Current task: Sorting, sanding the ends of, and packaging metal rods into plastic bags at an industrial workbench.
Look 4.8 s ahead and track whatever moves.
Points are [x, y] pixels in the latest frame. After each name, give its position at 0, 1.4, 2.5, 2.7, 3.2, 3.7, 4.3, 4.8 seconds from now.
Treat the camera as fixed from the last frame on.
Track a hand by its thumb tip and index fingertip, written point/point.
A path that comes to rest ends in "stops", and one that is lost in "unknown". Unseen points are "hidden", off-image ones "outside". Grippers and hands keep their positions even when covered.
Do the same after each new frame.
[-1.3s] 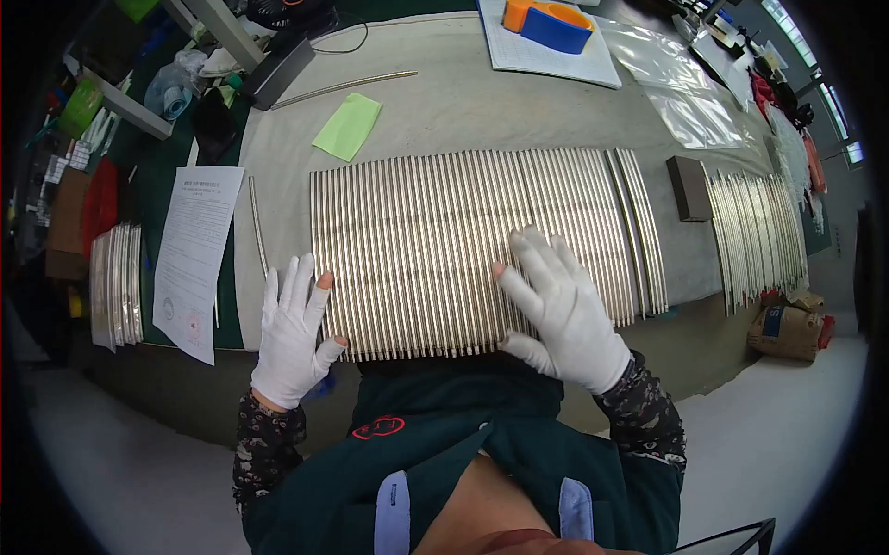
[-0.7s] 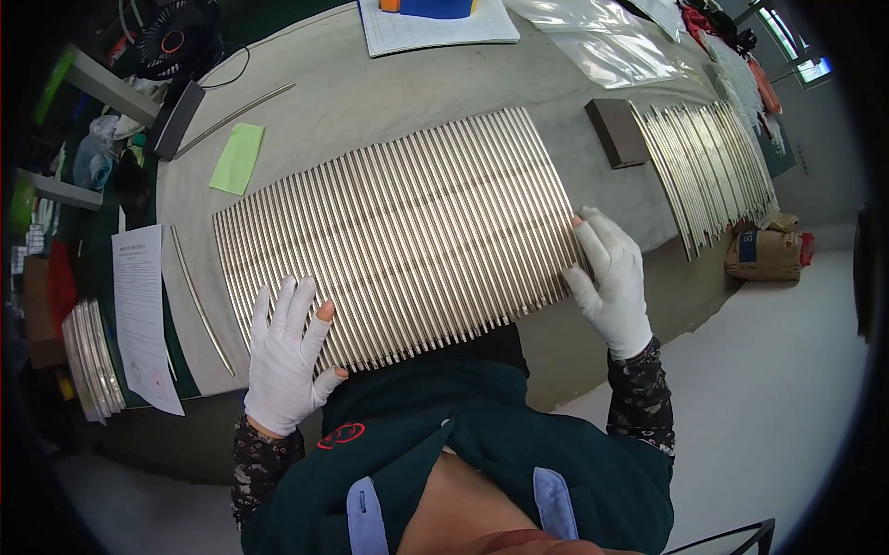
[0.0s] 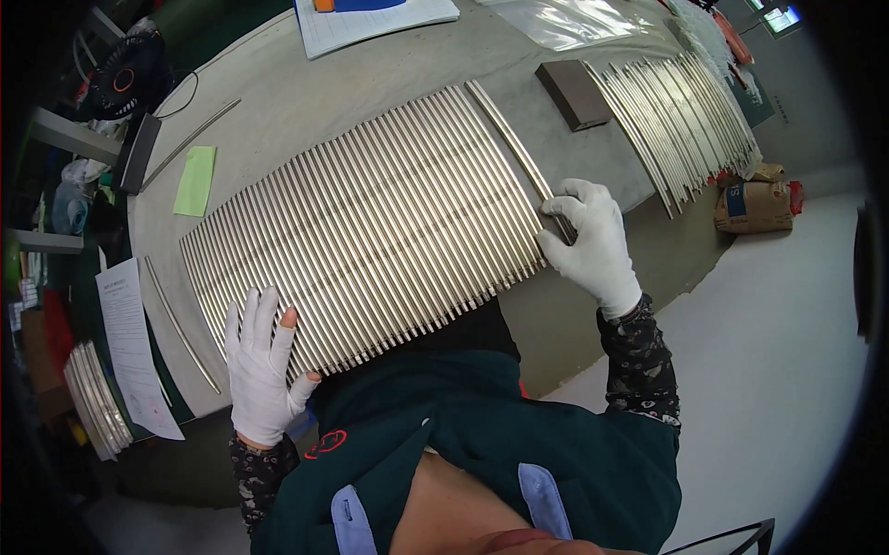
row of metal rods: [465, 201] [464, 203] [472, 197] [480, 191] [479, 187] [474, 183] [469, 185] [466, 183]
left hand: [326, 374]/[291, 301] [326, 374]/[293, 302] [329, 371]/[295, 302] [330, 371]/[296, 302] [332, 373]/[297, 305] [332, 372]/[298, 303] [332, 372]/[299, 305] [401, 387]/[394, 336]
right hand: [556, 229]/[552, 210] [535, 240]/[534, 218] [508, 254]/[480, 234] [504, 264]/[471, 260] [481, 283]/[469, 277] [464, 289]/[449, 280] [444, 294]/[429, 288] [430, 305]/[420, 294]

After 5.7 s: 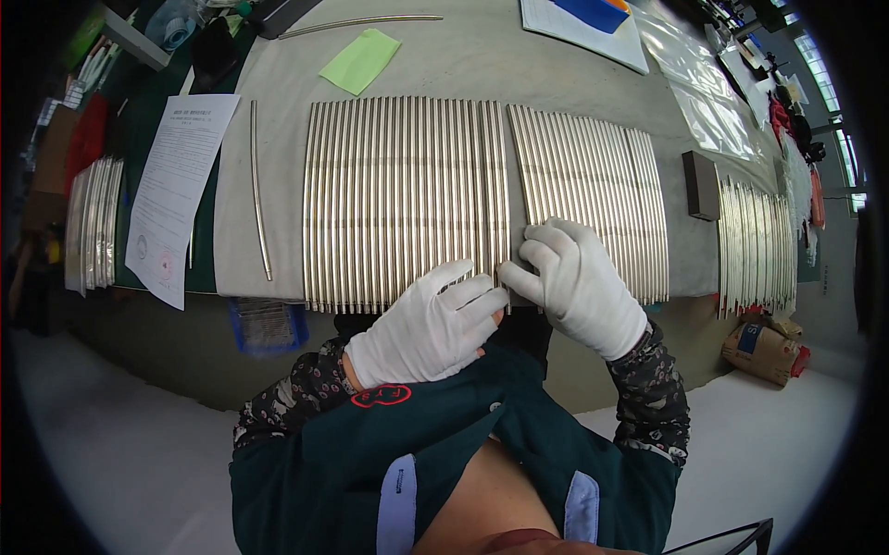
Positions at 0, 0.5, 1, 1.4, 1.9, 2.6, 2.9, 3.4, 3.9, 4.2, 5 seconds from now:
bundle of metal rods: [411, 203] [410, 204] [404, 206] [401, 204] [398, 203] [391, 200] [395, 197] [398, 185] [408, 182] [412, 181] [446, 207]
pair of metal rods: [310, 204] [310, 204] [310, 204] [310, 204] [310, 204] [310, 204] [310, 204] [310, 204] [305, 193] [306, 190] [271, 172]
left hand: [467, 359]/[492, 320] [457, 353]/[479, 318] [437, 347]/[452, 308] [435, 345]/[450, 304] [417, 338]/[424, 295] [404, 330]/[399, 291] [395, 328]/[395, 284] [377, 322]/[367, 278] [361, 305]/[340, 266] [352, 301]/[333, 265] [280, 263]/[276, 217]
right hand: [530, 287]/[527, 271] [516, 284]/[510, 268] [498, 280]/[491, 266] [479, 277]/[474, 260] [461, 263]/[459, 251] [429, 249]/[420, 237] [422, 248]/[420, 239] [402, 236]/[385, 225] [377, 228]/[362, 219] [370, 229]/[352, 218] [489, 231]/[494, 164]

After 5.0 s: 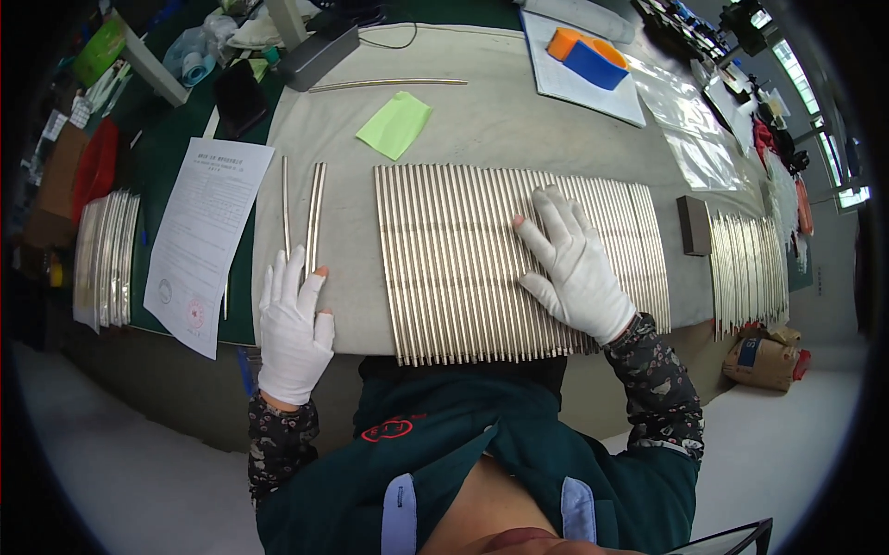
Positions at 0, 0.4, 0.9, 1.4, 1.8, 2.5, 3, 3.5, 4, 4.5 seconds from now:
bundle of metal rods: [475, 264] [476, 257] [476, 257] [476, 257] [476, 257] [470, 263] [479, 306] [465, 299] [493, 308] [528, 174]
clear plastic bag: [692, 132] [692, 132] [693, 126] [684, 124] [703, 138] [649, 157] stops
left hand: [321, 314]/[318, 272] [409, 286]/[390, 230] [415, 288]/[394, 232] [414, 288]/[392, 237] [410, 286]/[399, 234] [432, 200]/[427, 157] [417, 282]/[421, 211] [408, 345]/[477, 335] [527, 355]/[575, 369] [538, 224]/[549, 151]
right hand: [516, 285]/[520, 227] [584, 210]/[593, 173] [691, 153]/[690, 154] [652, 119]/[650, 120] [695, 132]/[701, 139] [454, 209]/[475, 160] [524, 271]/[542, 226] [541, 345]/[506, 351] [522, 399]/[501, 385] [516, 228]/[532, 106]

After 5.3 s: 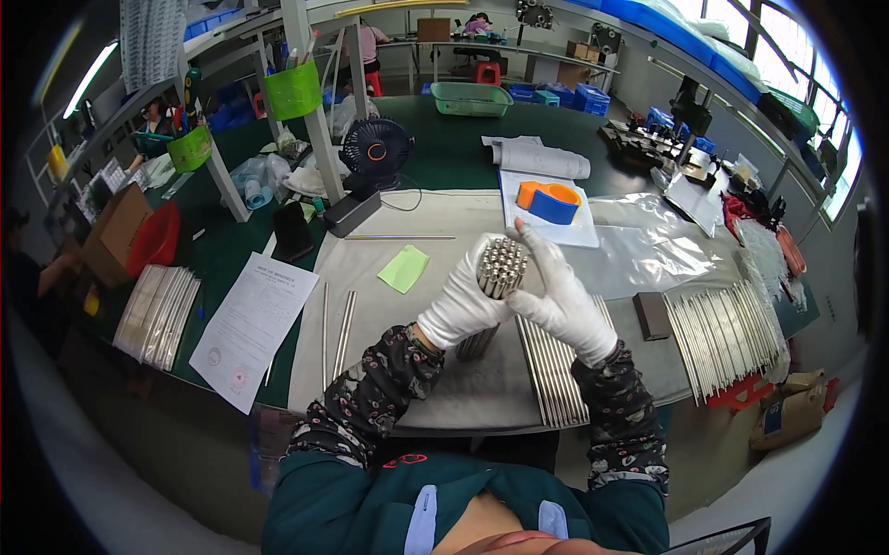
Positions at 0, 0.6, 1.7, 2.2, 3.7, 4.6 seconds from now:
dark sanding block: [651, 315] [636, 254] hidden hidden hidden hidden
left hand: [522, 296]/[511, 250] [521, 278]/[511, 244] [516, 291]/[502, 255] [508, 289]/[504, 250] [504, 282]/[500, 248] [499, 281]/[495, 251]
right hand: [510, 305]/[530, 231] [636, 281]/[648, 257] [505, 283]/[514, 254] [501, 274]/[507, 248] [496, 264]/[499, 245] [498, 264]/[504, 245]

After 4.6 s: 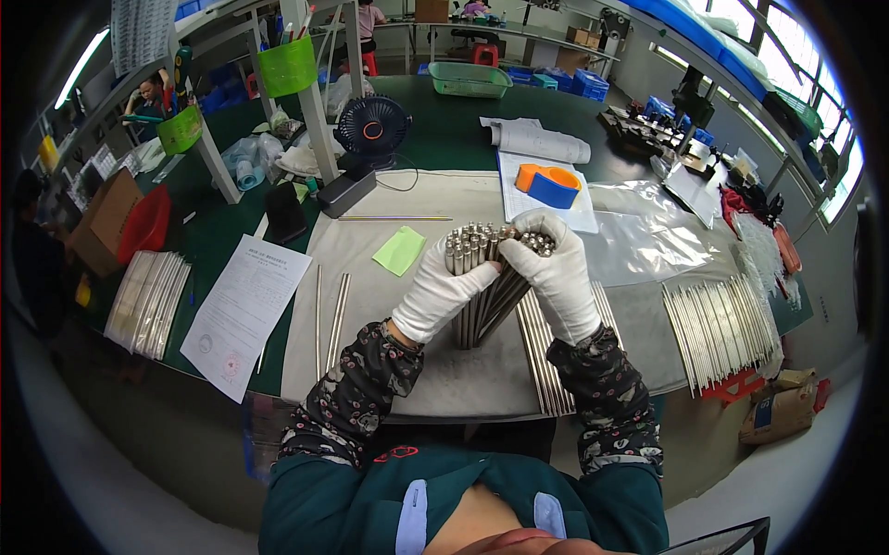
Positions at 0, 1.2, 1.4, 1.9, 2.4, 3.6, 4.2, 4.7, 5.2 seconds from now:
bundle of metal rods: [490, 273] [485, 276] [484, 277] [482, 280] [480, 281] [482, 286] [482, 288] [487, 289] [530, 277]
single metal rod: hidden hidden hidden hidden hidden [465, 282] [438, 377] [519, 362] [525, 368]
left hand: [499, 266]/[496, 234] [497, 267]/[497, 235] [496, 271]/[499, 242] [499, 269]/[502, 246] [497, 267]/[496, 252] [503, 284]/[494, 256] [465, 408]/[464, 375] [521, 393]/[532, 384] [526, 315]/[524, 271]
right hand: [500, 248]/[506, 228] [497, 249]/[492, 221] [496, 248]/[492, 230] [486, 250]/[482, 224] [488, 247]/[482, 229] [463, 266]/[464, 245] [461, 257]/[463, 236] [469, 267]/[473, 246] [483, 288]/[502, 243]

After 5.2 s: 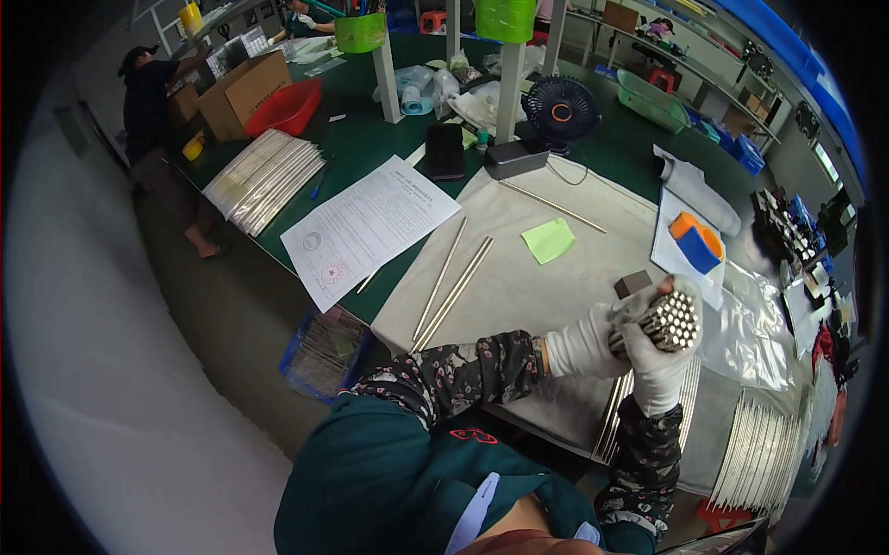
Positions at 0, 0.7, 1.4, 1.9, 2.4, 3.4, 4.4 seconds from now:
bundle of metal rods: [658, 329] [612, 304] [626, 304] [625, 304] [632, 307] [641, 314] [638, 298]
dark sanding block: [632, 286] [646, 307] [734, 268] [718, 397] [720, 425] [720, 425] [716, 265]
left hand: [633, 359]/[653, 319] [634, 319]/[640, 274] [649, 313]/[654, 277] [649, 310]/[649, 277] [629, 332]/[634, 291] [664, 331]/[678, 294] [655, 308]/[663, 267]
right hand: [621, 320]/[656, 287] [637, 294]/[676, 262] [706, 288]/[729, 244] [706, 402]/[727, 398] [619, 323]/[655, 277] [594, 378]/[587, 367] [710, 300]/[735, 259]

